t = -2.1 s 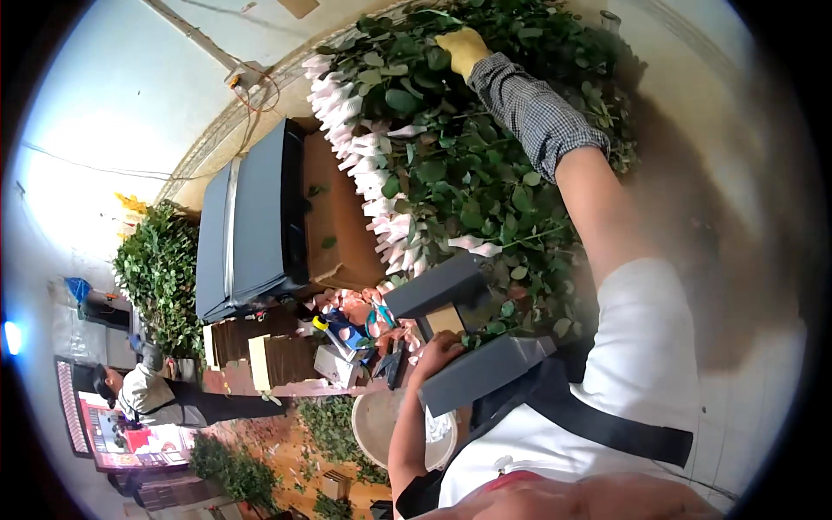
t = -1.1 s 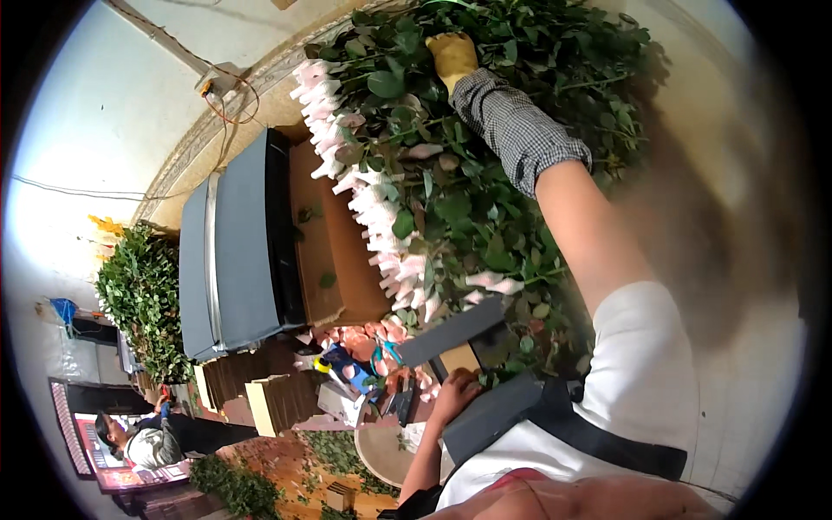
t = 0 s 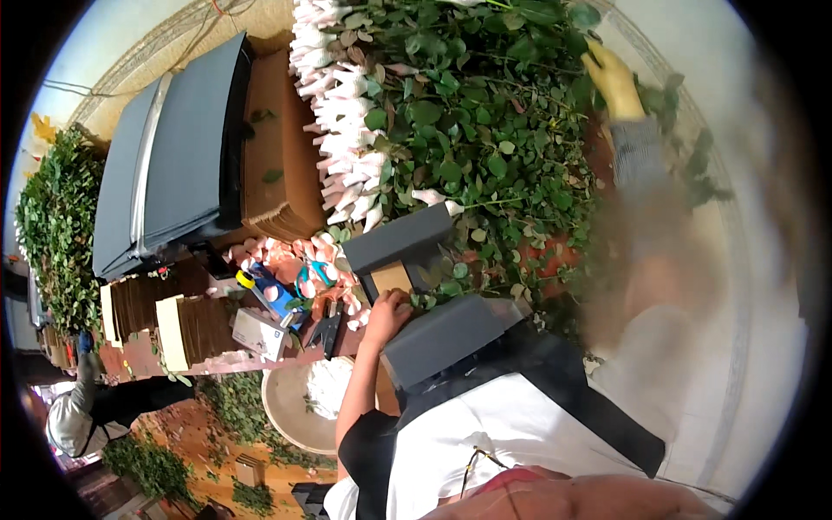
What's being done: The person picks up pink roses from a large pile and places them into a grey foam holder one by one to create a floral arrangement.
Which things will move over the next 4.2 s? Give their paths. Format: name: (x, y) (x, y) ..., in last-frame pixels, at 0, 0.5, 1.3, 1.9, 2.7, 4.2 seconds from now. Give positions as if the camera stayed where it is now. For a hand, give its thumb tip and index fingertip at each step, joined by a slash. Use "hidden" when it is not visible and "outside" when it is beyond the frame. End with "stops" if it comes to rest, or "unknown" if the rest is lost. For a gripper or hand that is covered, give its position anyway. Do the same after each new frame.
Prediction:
pink rose with leafy stem: (546, 19) (451, 281) (428, 306) stops
pink rose with leafy stem: hidden hidden (462, 22) (478, 252) (459, 273) hidden
left hand: (412, 309)/(408, 298) (409, 319)/(406, 309) (404, 309)/(404, 301) (409, 307)/(403, 293) (400, 311)/(398, 289) (401, 308)/(394, 283)
right hand: (589, 56)/(588, 37) (492, 282)/(485, 275) (468, 21)/(465, 10) (517, 235)/(504, 227) (500, 273)/(491, 261) (498, 263)/(492, 260)

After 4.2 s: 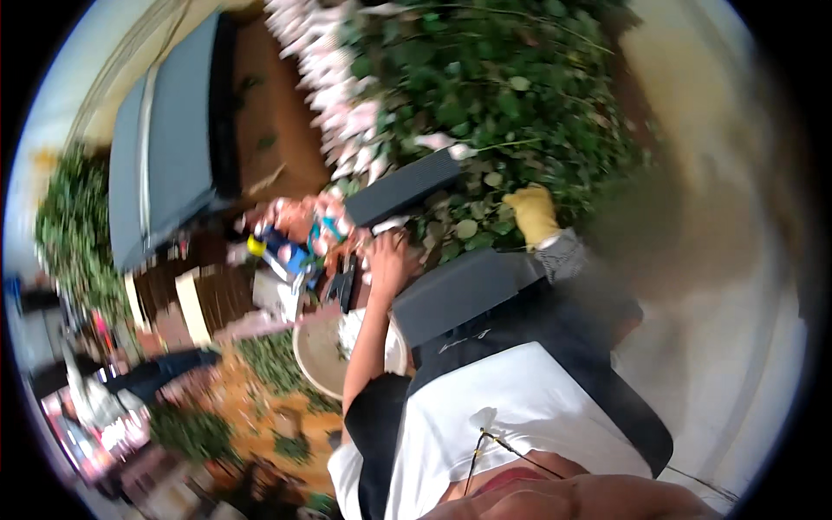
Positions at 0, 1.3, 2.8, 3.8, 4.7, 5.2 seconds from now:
pink rose with leafy stem: (474, 218) hidden hidden (399, 233) stops
pink rose with leafy stem: hidden outside (463, 215) (419, 221) stops
white foam bud net: hidden hidden hidden (421, 271) (363, 283) hidden
left hand: (414, 260)/(404, 235) (416, 260)/(404, 238) (420, 260)/(404, 239) (416, 275)/(408, 286) (346, 288)/(353, 295) (379, 257)/(377, 257)
right hand: (513, 207)/(507, 204) outside (496, 207)/(489, 197) (450, 260)/(452, 253) (449, 258)/(443, 243) (435, 240)/(441, 229)

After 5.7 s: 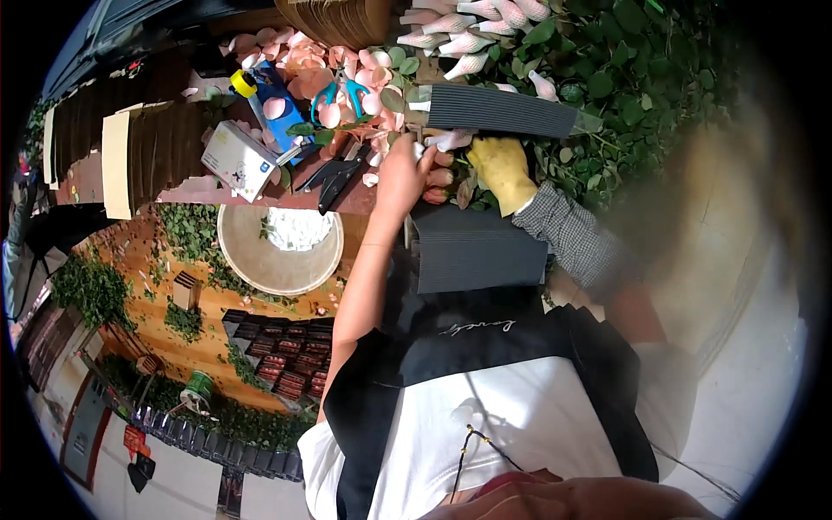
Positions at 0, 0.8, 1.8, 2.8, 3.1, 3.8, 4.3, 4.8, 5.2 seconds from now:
pink rose with leafy stem: (451, 140) (440, 137) (452, 140) (443, 146) (448, 144) (428, 155) stops
pink rose with leafy stem: (449, 136) (449, 136) (449, 136) hidden hidden (427, 140) (434, 136) stops
white foam bud net: (442, 142) (389, 165) hidden hidden hidden hidden hidden hidden hidden
left hand: (433, 152)/(416, 148) (387, 176)/(377, 176) (444, 186)/(443, 168) (436, 158)/(415, 146) (445, 160)/(429, 140) (432, 165)/(418, 148) (391, 154)/(388, 157) (416, 146)/(412, 147) (374, 154)/(368, 159)
right hand: (474, 148)/(474, 125) (472, 142)/(472, 124) (467, 165)/(468, 150) (475, 159)/(472, 147) (475, 166)/(467, 144) (450, 151)/(438, 135) (450, 158)/(453, 145) stops

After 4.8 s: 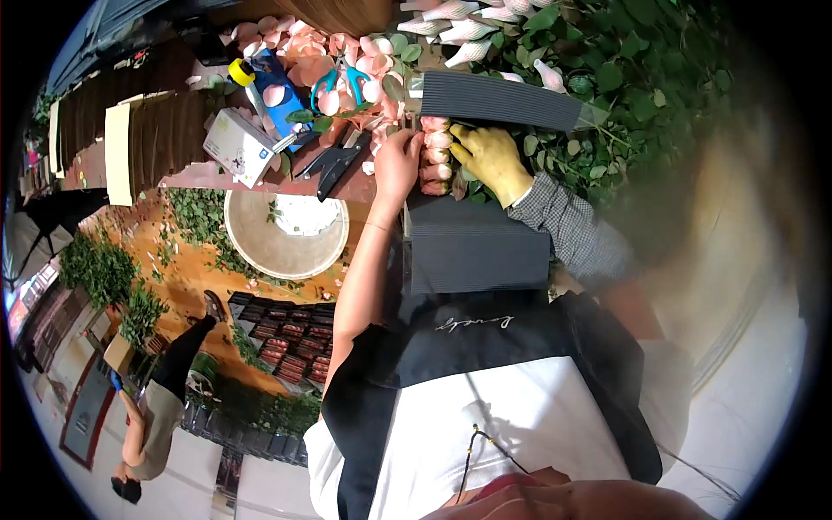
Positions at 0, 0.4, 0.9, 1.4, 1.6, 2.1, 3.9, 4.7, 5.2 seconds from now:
dark grey wrapping sheet: hidden hidden hidden hidden hidden outside (472, 97) (471, 114) (469, 112)
small brown cardboard piece: hidden hidden hidden hidden hidden (131, 127) (131, 127) (247, 148) (439, 153)
left hand: (419, 134)/(415, 135) (374, 141)/(369, 146) (398, 157)/(398, 167) (446, 161)/(446, 162) (447, 161)/(447, 155) (451, 162)/(449, 155) (451, 86)/(447, 64) (237, 166)/(241, 152) (426, 145)/(405, 146)
right hand: (454, 144)/(459, 131) (451, 145)/(457, 131) (447, 148)/(452, 134) (453, 152)/(455, 127) (441, 164)/(421, 140) outside (456, 165)/(443, 118) (455, 168)/(439, 124) (467, 162)/(464, 144)

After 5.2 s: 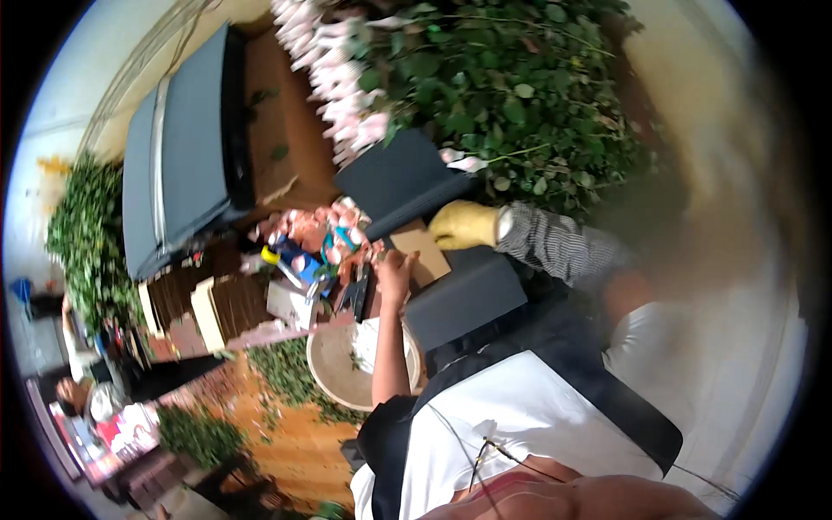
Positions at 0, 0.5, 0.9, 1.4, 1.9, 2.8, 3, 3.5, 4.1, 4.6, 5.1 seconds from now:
small brown cardboard piece: (420, 253) (415, 250) (417, 248) (408, 242) stops
pink rose with leafy stem: hidden (491, 49) (472, 45) (487, 225) (477, 247) (480, 247) (474, 250) (474, 246) (469, 256) (479, 257) (461, 253)
pink rose with leafy stem: (449, 18) (449, 18) (449, 18) (449, 18) (449, 18) (449, 18) (449, 18) (487, 15) (498, 8) (476, 225) (479, 229)
left hand: (415, 253)/(402, 262) (418, 263)/(414, 250) (421, 260)/(414, 251) (404, 265)/(408, 255) (423, 275)/(420, 259) (428, 272)/(423, 257) (424, 276)/(420, 259) (425, 271)/(421, 255) (425, 276)/(420, 260) (433, 273)/(430, 261) (424, 274)/(419, 256)
right hand: (439, 248)/(433, 238) (435, 253)/(412, 240) (471, 47)/(472, 26) (522, 204)/(509, 204) (482, 45)/(476, 20) (639, 165)/(651, 155) (506, 38)/(500, 20) (499, 17)/(494, 13) (515, 17)/outside (498, 215)/(502, 214) (498, 224)/(490, 213)

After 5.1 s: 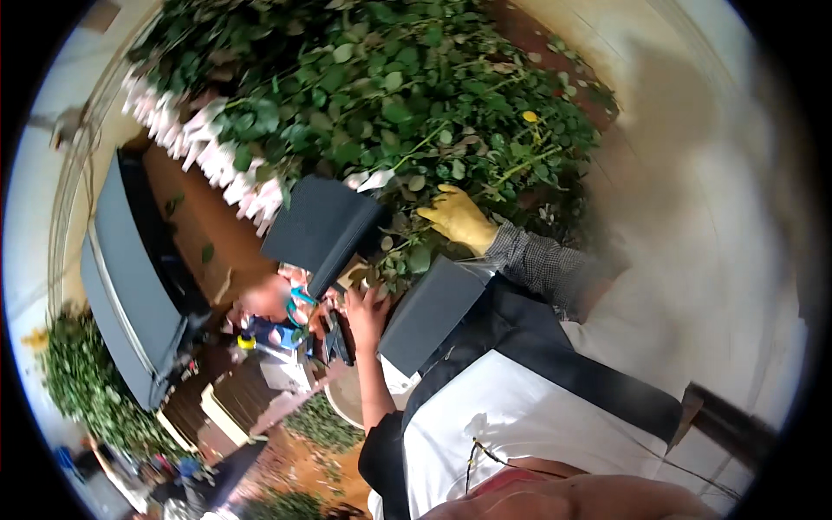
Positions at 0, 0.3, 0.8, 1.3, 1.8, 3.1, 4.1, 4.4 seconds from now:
pink rose with leafy stem: (416, 237) (420, 232) (412, 231) (401, 224) hidden hidden (403, 243) (400, 245)
pink rose with leafy stem: hidden hidden hidden (354, 99) (367, 233) (400, 274) (408, 249) (404, 249)
left hand: (388, 297)/(376, 283) (387, 295)/(375, 285) (384, 291)/(369, 279) (385, 289)/(367, 276) (389, 289)/(373, 282) (393, 295)/(365, 276) (385, 292)/(363, 272) (381, 297)/(371, 282)
right hand: (436, 221)/(423, 214) (430, 220)/(419, 214) (432, 222)/(422, 216) (373, 113)/(366, 98) (394, 157)/(367, 163) (390, 265)/(373, 250) (341, 90)/(329, 64) (329, 101)/(313, 84)

